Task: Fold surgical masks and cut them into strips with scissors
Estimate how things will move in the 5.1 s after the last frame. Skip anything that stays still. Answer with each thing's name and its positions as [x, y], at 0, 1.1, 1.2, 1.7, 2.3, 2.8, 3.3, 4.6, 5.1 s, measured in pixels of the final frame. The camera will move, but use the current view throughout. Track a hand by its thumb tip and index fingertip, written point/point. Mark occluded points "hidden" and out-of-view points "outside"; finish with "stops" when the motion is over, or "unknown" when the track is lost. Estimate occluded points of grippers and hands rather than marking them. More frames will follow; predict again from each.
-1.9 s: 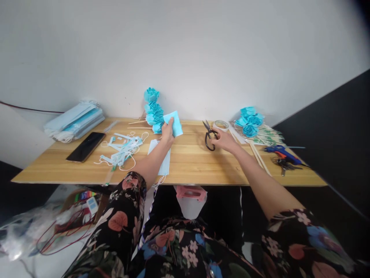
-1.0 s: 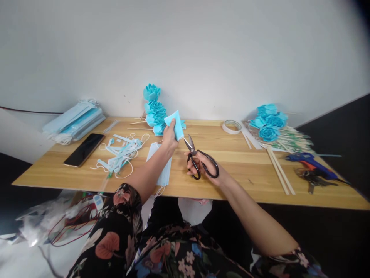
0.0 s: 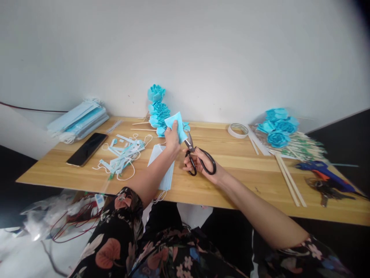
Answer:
folded blue mask piece: [177, 127] [181, 128] [180, 127] [180, 128] [179, 127] [178, 126] [182, 128] stops
left hand: [177, 117]/[176, 125] [179, 118]/[179, 124] [179, 118]/[179, 125] [180, 118]/[179, 126] [178, 118]/[178, 124] [179, 116]/[178, 123] [182, 118]/[182, 125] [183, 118]/[182, 124] [183, 122]/[183, 125]
right hand: [195, 148]/[184, 152] [200, 142]/[189, 149] [200, 142]/[190, 150] [200, 143]/[189, 151] [198, 143]/[188, 152] [202, 144]/[188, 158] [202, 142]/[191, 157] [201, 140]/[198, 163] [200, 140]/[196, 159]

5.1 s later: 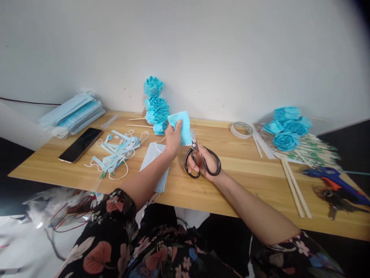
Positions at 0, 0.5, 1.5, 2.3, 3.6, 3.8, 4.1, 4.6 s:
left hand: [181, 119]/[181, 123] [181, 118]/[181, 122] [180, 117]/[181, 123] [186, 119]/[183, 124] stops
right hand: [197, 140]/[192, 161] [202, 139]/[195, 162] [199, 142]/[190, 152] [203, 139]/[193, 159] [201, 139]/[193, 151] [202, 138]/[194, 153] [202, 137]/[197, 159] [200, 139]/[193, 153]

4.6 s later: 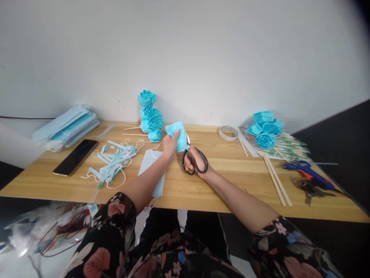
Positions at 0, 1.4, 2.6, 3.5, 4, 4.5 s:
right hand: [191, 144]/[186, 157] [188, 146]/[181, 145] [192, 146]/[180, 153] [186, 137]/[182, 153] [188, 141]/[183, 154] [188, 142]/[184, 153]

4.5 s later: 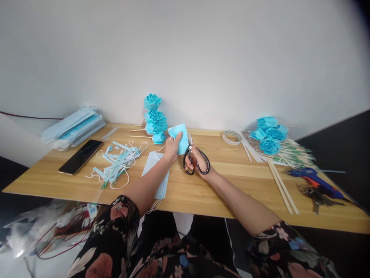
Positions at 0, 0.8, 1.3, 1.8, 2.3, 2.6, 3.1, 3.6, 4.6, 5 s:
right hand: [193, 144]/[188, 155] [191, 146]/[186, 152] [195, 144]/[187, 159] [197, 143]/[190, 156] [194, 143]/[189, 153] [193, 144]/[188, 152] [194, 144]/[187, 149] [196, 144]/[185, 148] [197, 142]/[190, 149] [196, 142]/[188, 148]

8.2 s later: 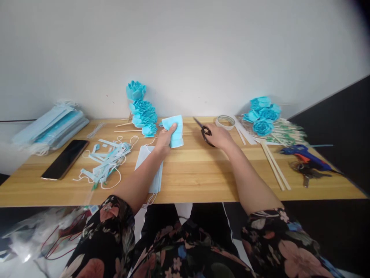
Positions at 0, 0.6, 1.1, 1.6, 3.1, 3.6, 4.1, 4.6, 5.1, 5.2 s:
folded blue mask piece: [175, 130] [186, 141] [190, 130] [190, 129] [193, 133] [191, 134] [189, 131] stops
black-handled scissors: [205, 132] [225, 139] stops
left hand: [178, 122]/[176, 126] [193, 135]/[188, 137] [184, 127]/[180, 131] [182, 124]/[178, 127] [190, 132]/[187, 133] [187, 130]/[185, 134] [181, 126]/[181, 130] [179, 124]/[180, 130] stops
right hand: [200, 133]/[200, 128] [192, 129]/[188, 126] [201, 123]/[202, 127] [203, 122]/[204, 130] [204, 124]/[202, 128] [201, 126]/[200, 130] stops

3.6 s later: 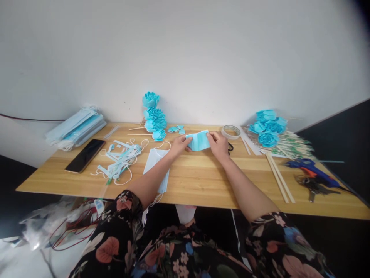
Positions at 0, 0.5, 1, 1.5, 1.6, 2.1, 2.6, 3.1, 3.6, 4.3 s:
left hand: [195, 137]/[192, 141] [189, 133]/[189, 137] [188, 131]/[188, 137] stops

